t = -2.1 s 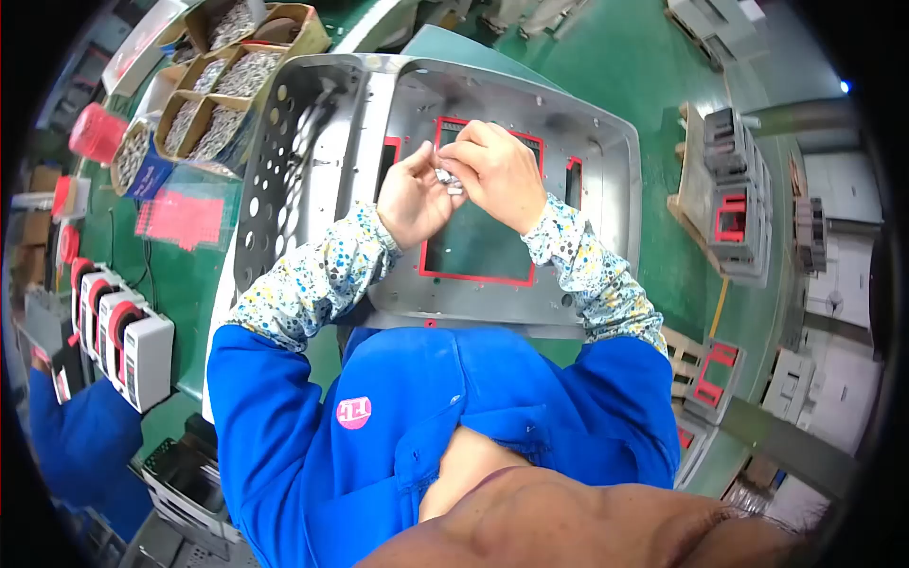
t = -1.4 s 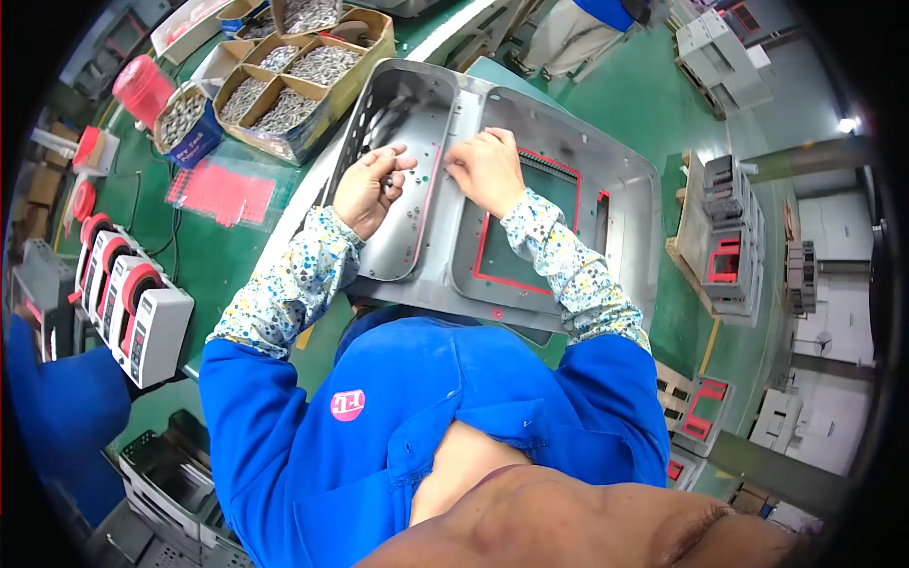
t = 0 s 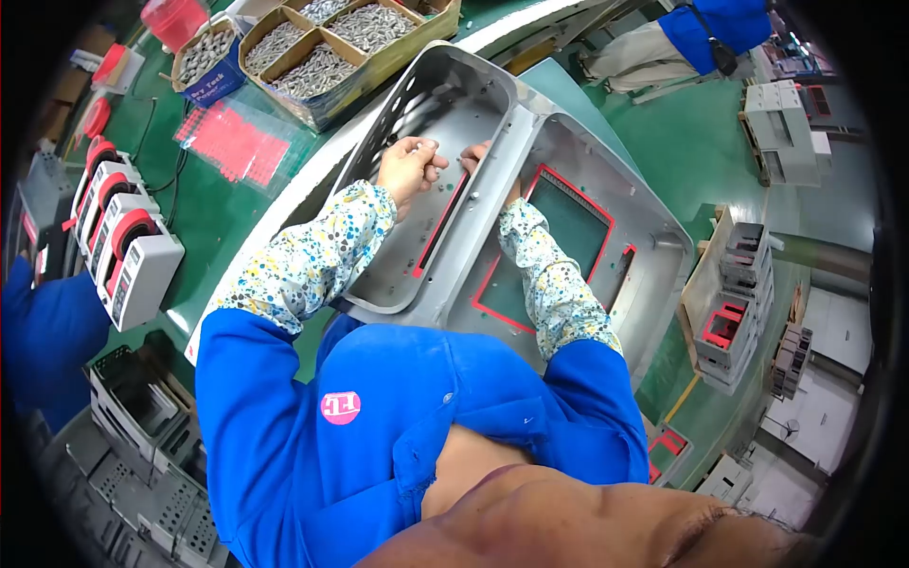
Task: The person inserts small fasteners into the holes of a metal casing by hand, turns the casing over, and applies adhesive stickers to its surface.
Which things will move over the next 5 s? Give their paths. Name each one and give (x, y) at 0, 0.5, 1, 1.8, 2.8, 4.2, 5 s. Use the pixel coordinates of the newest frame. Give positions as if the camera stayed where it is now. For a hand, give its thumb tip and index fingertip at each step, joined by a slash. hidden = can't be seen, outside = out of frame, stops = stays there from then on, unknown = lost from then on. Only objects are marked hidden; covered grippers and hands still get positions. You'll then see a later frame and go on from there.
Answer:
handful of short silver-white fasteners: (426, 166) (427, 165) (425, 167) (414, 156) (424, 154) (436, 136) (427, 122)
left hand: (434, 144)/(436, 148) (426, 147)/(436, 148) (424, 147)/(431, 148) (411, 146)/(421, 147) (424, 140)/(431, 146) (433, 128)/(440, 126) (416, 111)/(437, 112)
right hand: (468, 163)/(465, 154) (461, 155)/(467, 152) (455, 157)/(466, 158) (428, 140)/(426, 135) (435, 132)/(434, 127) (468, 111)/(479, 109) (454, 102)/(454, 100)

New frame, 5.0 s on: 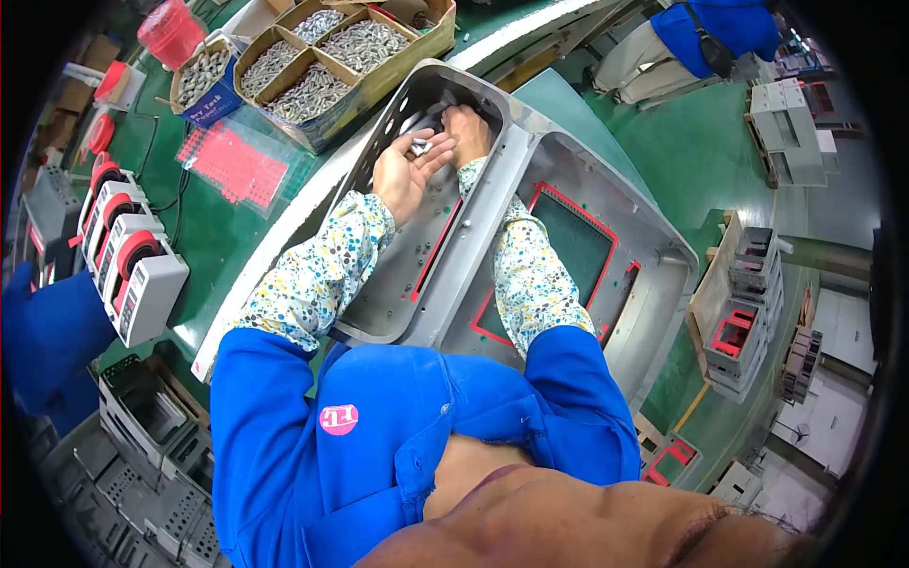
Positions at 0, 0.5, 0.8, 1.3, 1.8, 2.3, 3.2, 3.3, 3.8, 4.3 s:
handful of short silver-white fasteners: (419, 146) (425, 142) (432, 143) (454, 160) (448, 166) (464, 175) (446, 151) (441, 150) (446, 143) (454, 154)
left hand: (407, 136)/(429, 135) (414, 132)/(431, 129) (431, 132)/(441, 127) (443, 144)/(467, 143) (446, 148)/(470, 148) (460, 153)/(484, 153) (449, 130)/(463, 133) (446, 128)/(459, 129) (445, 125)/(461, 128) (456, 129)/(468, 143)
right hand: (449, 122)/(449, 120) (444, 128)/(445, 121) (472, 192)/(470, 182) (492, 198)/(494, 179) (451, 176)/(450, 159) (478, 178)/(482, 165) (570, 184)/(572, 179) (562, 177)/(564, 171) (546, 162)/(541, 157) (522, 159)/(522, 150)

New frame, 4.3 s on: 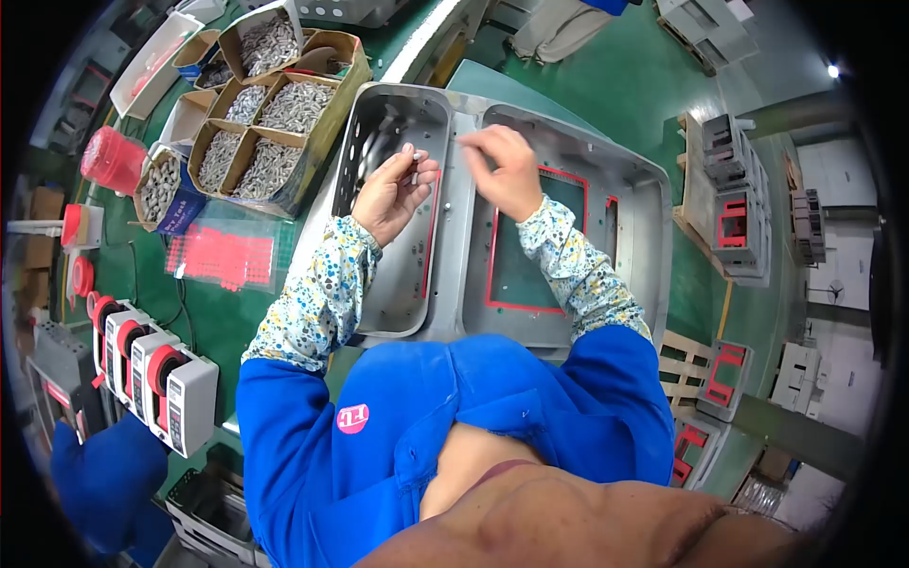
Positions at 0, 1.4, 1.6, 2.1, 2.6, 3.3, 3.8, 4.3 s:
handful of short silver-white fasteners: (413, 170) (341, 154) hidden hidden hidden hidden hidden hidden
single small gray fastener: hidden hidden hidden hidden hidden (436, 189) (585, 262) hidden
left hand: (406, 148)/(422, 156) (342, 135)/(348, 117) (276, 138)/(278, 127) (219, 100)/(228, 98) (271, 63)/(259, 72) (431, 189)/(438, 183) (450, 215)/(455, 219) (429, 186)/(432, 186)
right hand: (470, 151)/(468, 144) (400, 241)/(387, 227) (397, 294)/(385, 279) (395, 279)/(384, 267) (398, 277)/(391, 267) (458, 234)/(484, 200) (592, 270)/(591, 268) (605, 327)/(605, 324)

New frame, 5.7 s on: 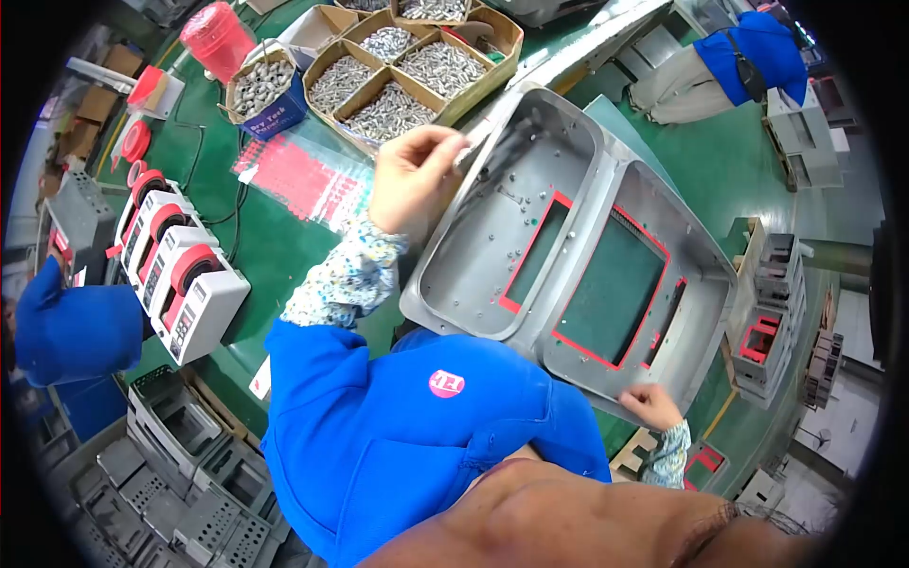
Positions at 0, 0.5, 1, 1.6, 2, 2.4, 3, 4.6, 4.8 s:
handful of long gray fasteners: hidden hidden hidden hidden hidden hidden (480, 160) (555, 145) (550, 152)
left hand: (459, 140)/(467, 143) (459, 195)/(477, 151) (418, 115)/(405, 104) (413, 130)/(397, 127) (423, 106)/(413, 104) (415, 95)/(415, 91) (513, 114)/(523, 132) (568, 118)/(574, 131) (565, 127)/(570, 146)
right hand: (622, 403)/(625, 404) (592, 407)/(602, 410) (586, 403)/(598, 408) (589, 403)/(604, 412) (592, 408)/(605, 412) (592, 417)/(603, 409) (625, 355)/(636, 334) (608, 185)/(612, 183) (590, 172)/(583, 163)

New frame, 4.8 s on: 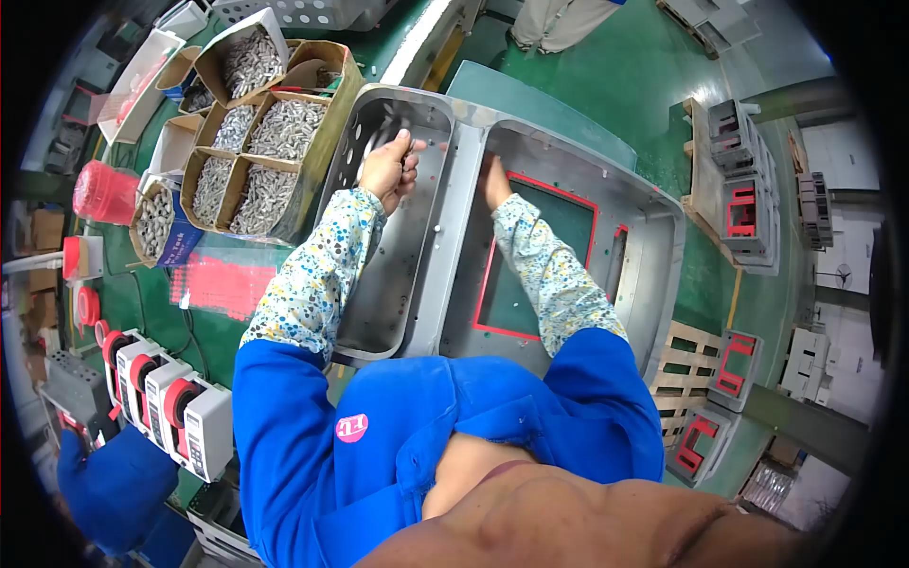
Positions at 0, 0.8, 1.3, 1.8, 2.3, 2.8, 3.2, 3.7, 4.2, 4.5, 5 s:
handful of long gray fasteners: (402, 165) (399, 163) (400, 164) (396, 158) (403, 169) (392, 161) (398, 163) (403, 167) (390, 180) (369, 209) (375, 233)
left hand: (405, 131)/(420, 147) (392, 142)/(401, 139) (396, 140)/(401, 138) (392, 128)/(400, 143) (397, 141)/(404, 156) (385, 137)/(396, 140) (397, 138)/(404, 151) (400, 141)/(408, 155) (398, 149)/(406, 165) (367, 172)/(379, 189) (374, 207)/(385, 210)
right hand: (461, 156)/(452, 150) (428, 116)/(422, 119) (431, 114)/(429, 116) (432, 113)/(424, 116) (412, 155)/(409, 156) (430, 122)/(424, 127) (431, 120)/(425, 122) (427, 123)/(416, 126) (428, 168)/(426, 164) (429, 162)/(428, 155) (426, 197)/(423, 193)

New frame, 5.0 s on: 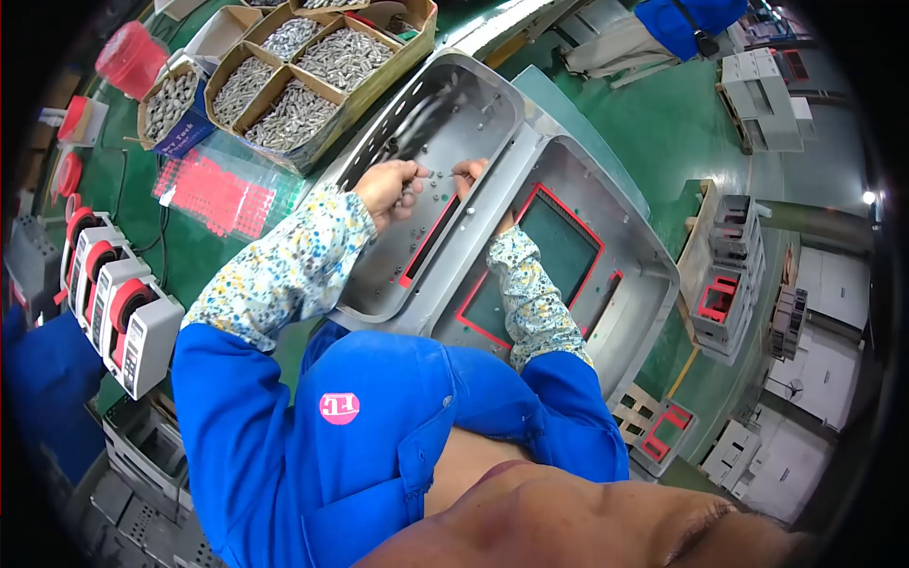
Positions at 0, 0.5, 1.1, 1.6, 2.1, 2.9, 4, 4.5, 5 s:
handful of long gray fasteners: (403, 193) (374, 216) (379, 213) (379, 215) (380, 214) (381, 215) (379, 216) (374, 234) (375, 236)
left hand: (414, 167)/(423, 174) (383, 178)/(396, 190) (389, 179)/(402, 190) (390, 181)/(403, 189) (391, 181)/(404, 189) (388, 181)/(402, 187) (391, 182)/(404, 189) (400, 175)/(404, 200) (402, 176)/(409, 202)

